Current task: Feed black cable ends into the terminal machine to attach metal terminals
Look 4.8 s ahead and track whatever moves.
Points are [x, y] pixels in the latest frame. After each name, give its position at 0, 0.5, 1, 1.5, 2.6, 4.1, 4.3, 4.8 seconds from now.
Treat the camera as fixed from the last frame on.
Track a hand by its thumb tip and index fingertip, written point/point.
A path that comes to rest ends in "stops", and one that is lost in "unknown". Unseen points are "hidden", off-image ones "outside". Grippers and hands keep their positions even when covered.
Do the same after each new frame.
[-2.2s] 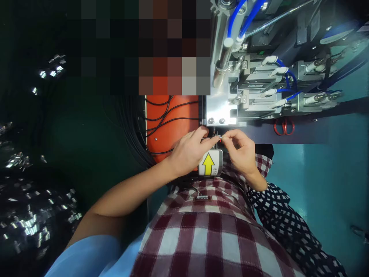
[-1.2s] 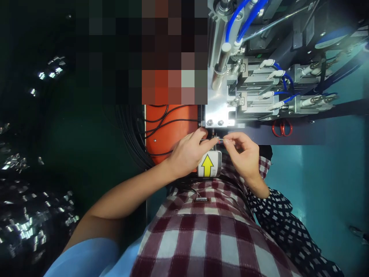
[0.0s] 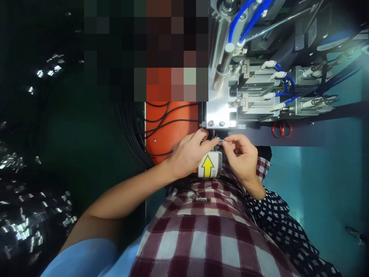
black cable with stripped wire end: [219, 142] [219, 151] [222, 161] [221, 160] [215, 162] [215, 163] [216, 161] [218, 158]
left hand: [210, 147]/[216, 139] [214, 155]/[220, 141] [224, 165]/[223, 166] [221, 162]/[220, 162] [221, 160]/[218, 161] [219, 156]/[211, 160] [220, 157]/[212, 159] [219, 155]/[214, 158]
right hand: [224, 142]/[226, 140] [229, 151]/[228, 152] [227, 162]/[226, 164] [226, 161]/[225, 159] [215, 164]/[216, 168] [219, 161]/[219, 165] [221, 160]/[221, 164] [223, 159]/[223, 164]

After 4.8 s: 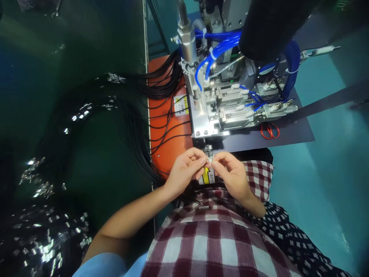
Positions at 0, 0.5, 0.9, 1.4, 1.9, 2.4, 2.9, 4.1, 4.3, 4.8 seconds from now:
left hand: [207, 157]/[205, 162] [211, 162]/[208, 163] [208, 159]/[208, 165] [208, 159]/[209, 162] [208, 160]/[207, 163] [208, 167]/[210, 166] [213, 164]/[209, 167] [210, 159]/[205, 164] stops

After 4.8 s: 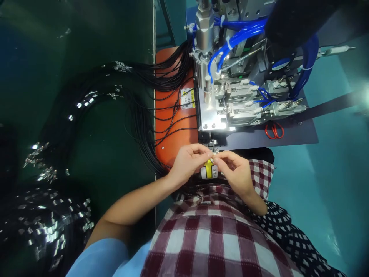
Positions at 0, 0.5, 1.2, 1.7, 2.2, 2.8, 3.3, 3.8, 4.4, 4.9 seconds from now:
black cable with stripped wire end: [212, 156] [213, 155] [214, 143] [214, 143] [214, 143] [214, 142] [215, 143] [214, 144] [213, 143] [211, 141]
left hand: [216, 152]/[210, 157] [219, 153]/[212, 158] [206, 145]/[212, 143] [207, 147]/[213, 142] [207, 148]/[212, 143] [208, 148]/[212, 143] [206, 147]/[212, 143] [207, 145]/[211, 144] stops
right hand: [214, 159]/[213, 161] [216, 154]/[215, 156] [219, 140]/[220, 144] [218, 140]/[219, 144] [218, 141]/[219, 144] [218, 140]/[218, 139] [219, 140]/[219, 142] [220, 145]/[219, 147] [220, 143]/[220, 146] [215, 142]/[216, 139]

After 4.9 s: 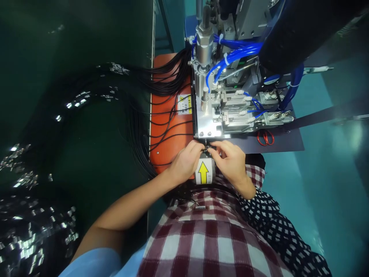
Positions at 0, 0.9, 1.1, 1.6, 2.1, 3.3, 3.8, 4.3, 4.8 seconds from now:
left hand: [200, 151]/[204, 151] [200, 151]/[204, 150] [202, 152]/[206, 151] [200, 155]/[203, 151] [198, 157]/[204, 150] [188, 166]/[190, 151] [189, 164]/[189, 149] [185, 139]/[189, 126] [147, 165]/[152, 168]
right hand: [211, 149]/[212, 146] [212, 146]/[212, 149] [215, 146]/[215, 150] [215, 145]/[215, 149] [212, 144]/[214, 151] [213, 144]/[214, 151] [219, 144]/[219, 151] [229, 151]/[229, 157] [241, 156]/[240, 161]

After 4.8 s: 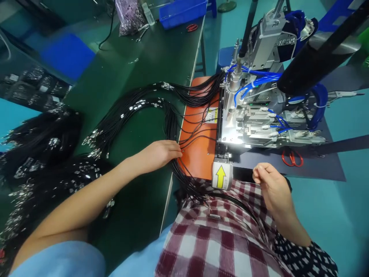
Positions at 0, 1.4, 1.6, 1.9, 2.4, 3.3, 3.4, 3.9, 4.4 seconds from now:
black cable with stripped wire end: hidden [228, 179] [228, 181] [224, 180] [218, 179] [226, 165] [226, 164] [227, 172] [227, 173]
left hand: [176, 157]/[178, 161] [229, 182]/[233, 182] [229, 182]/[227, 187] unknown
right hand: [260, 165]/[259, 172] [232, 179]/[231, 181] [232, 183]/[231, 185] unknown

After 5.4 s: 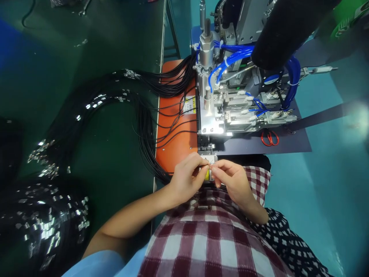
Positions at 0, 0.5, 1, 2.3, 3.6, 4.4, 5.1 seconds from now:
black cable with stripped wire end: [209, 165] [210, 162] [210, 161] [211, 160] [208, 160] [210, 161] [215, 173]
left hand: [208, 167]/[209, 168] [211, 159]/[208, 165] [213, 158]/[209, 161] [212, 159]/[210, 160] [211, 156]/[206, 161] [213, 158]/[208, 163] [217, 173]/[212, 174]
right hand: [212, 167]/[211, 171] [211, 166]/[211, 171] [213, 163]/[212, 165] [213, 161]/[214, 164] [211, 162]/[212, 163] [211, 161]/[212, 163] [214, 169]/[217, 172]

